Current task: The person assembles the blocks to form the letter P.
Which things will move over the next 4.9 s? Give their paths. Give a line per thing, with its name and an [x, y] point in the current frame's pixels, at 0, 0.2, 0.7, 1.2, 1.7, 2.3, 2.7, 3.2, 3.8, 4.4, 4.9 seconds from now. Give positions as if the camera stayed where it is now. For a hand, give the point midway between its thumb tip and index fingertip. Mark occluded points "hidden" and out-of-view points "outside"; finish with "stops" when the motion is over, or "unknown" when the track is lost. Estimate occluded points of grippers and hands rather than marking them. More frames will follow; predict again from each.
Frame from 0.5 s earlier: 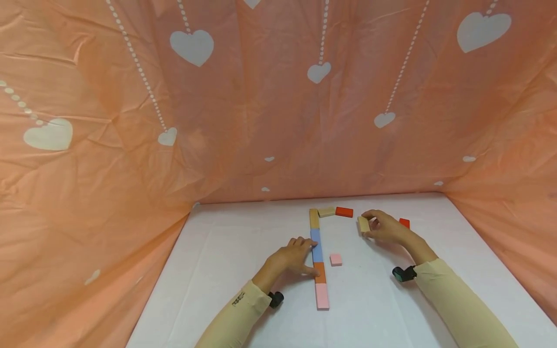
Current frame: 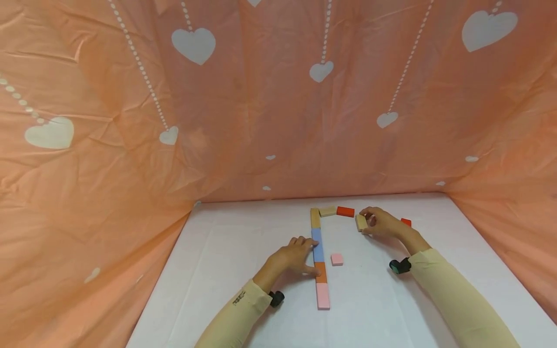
small pink square block: [337, 259] [337, 259] [337, 259] [337, 259] [337, 259] [337, 259] [337, 259] [338, 259] [335, 253] [330, 243] [327, 240]
right hand: [359, 225] [358, 225] [357, 224] [357, 223] [359, 223] [356, 238] [345, 256] [335, 263] [333, 256] [327, 245] [325, 242]

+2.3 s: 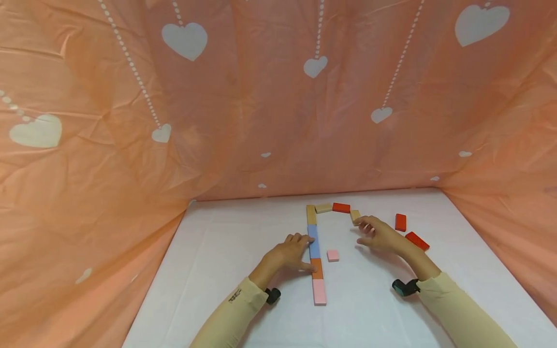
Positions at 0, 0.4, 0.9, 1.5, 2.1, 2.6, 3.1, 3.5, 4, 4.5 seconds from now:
small pink square block: [332, 255] [332, 255] [334, 256] [331, 249] [326, 239] stops
right hand: [352, 234] [341, 252] [331, 259] [329, 253] [323, 242] [321, 239] [320, 239] [320, 238] [343, 227] [375, 220]

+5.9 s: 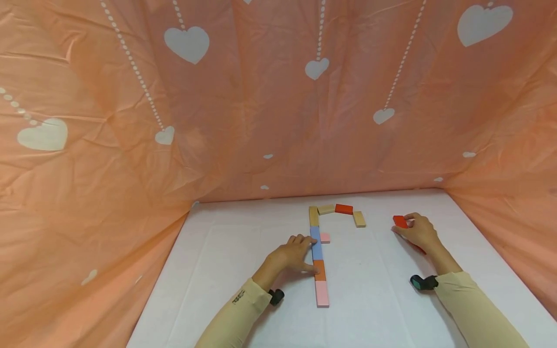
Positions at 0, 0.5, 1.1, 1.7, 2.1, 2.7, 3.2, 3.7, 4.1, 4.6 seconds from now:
red rectangular block: [400, 221] [396, 223] [383, 221] [365, 223] [354, 228] [345, 234] [340, 236] stops
right hand: [398, 224] [394, 226] [379, 224] [361, 225] [350, 230] [342, 236] [337, 237] stops

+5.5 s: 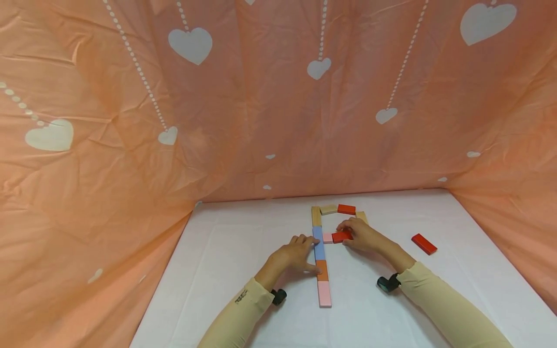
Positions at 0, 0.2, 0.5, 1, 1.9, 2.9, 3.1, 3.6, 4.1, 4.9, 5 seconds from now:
red rectangular block: [424, 244] [424, 244] [424, 244] [423, 243] [422, 243] [407, 242] [398, 239] [378, 238] [367, 234] [362, 232] [362, 232]
right hand: [337, 238] [340, 235] [357, 233] [388, 235] [414, 244] [407, 246] [398, 244] [378, 242] [366, 238] [360, 237] [360, 237]

